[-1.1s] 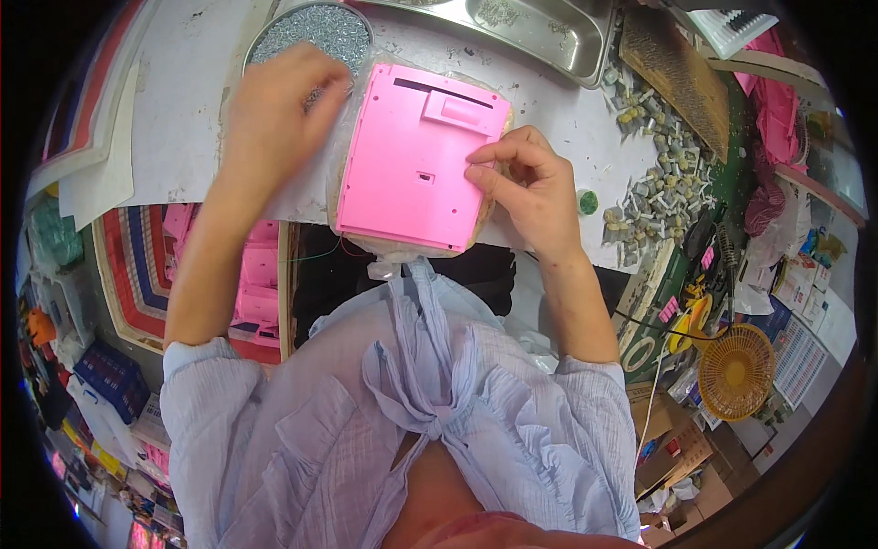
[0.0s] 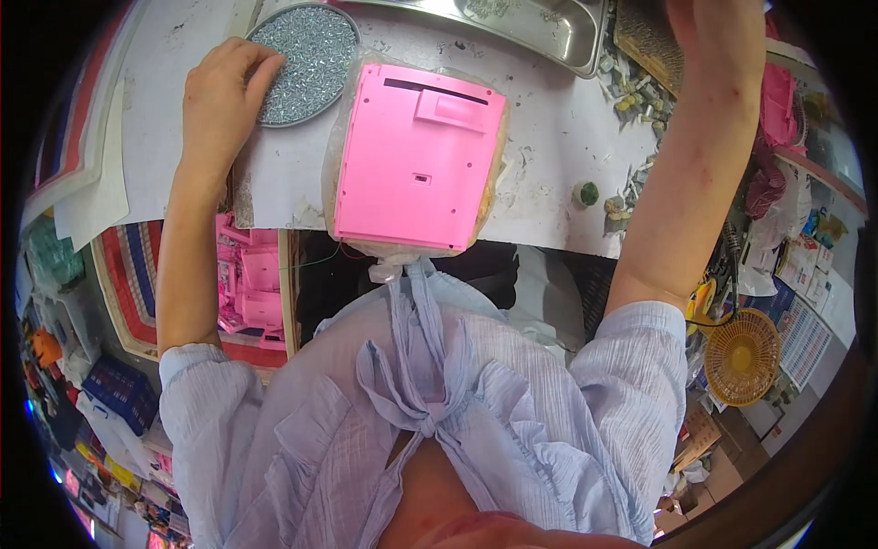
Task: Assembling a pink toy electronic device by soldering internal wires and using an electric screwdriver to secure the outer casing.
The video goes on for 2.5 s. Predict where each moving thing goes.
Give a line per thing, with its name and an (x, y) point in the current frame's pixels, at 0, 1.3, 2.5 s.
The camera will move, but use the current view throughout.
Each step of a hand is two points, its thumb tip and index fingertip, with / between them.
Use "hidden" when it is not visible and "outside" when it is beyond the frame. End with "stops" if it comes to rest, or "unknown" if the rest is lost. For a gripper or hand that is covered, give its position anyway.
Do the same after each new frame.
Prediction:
grey electric screwdriver: hidden (718, 377) (689, 355)
left hand: (273, 61)/(266, 56) (447, 256)/(444, 241) (452, 265)/(449, 256)

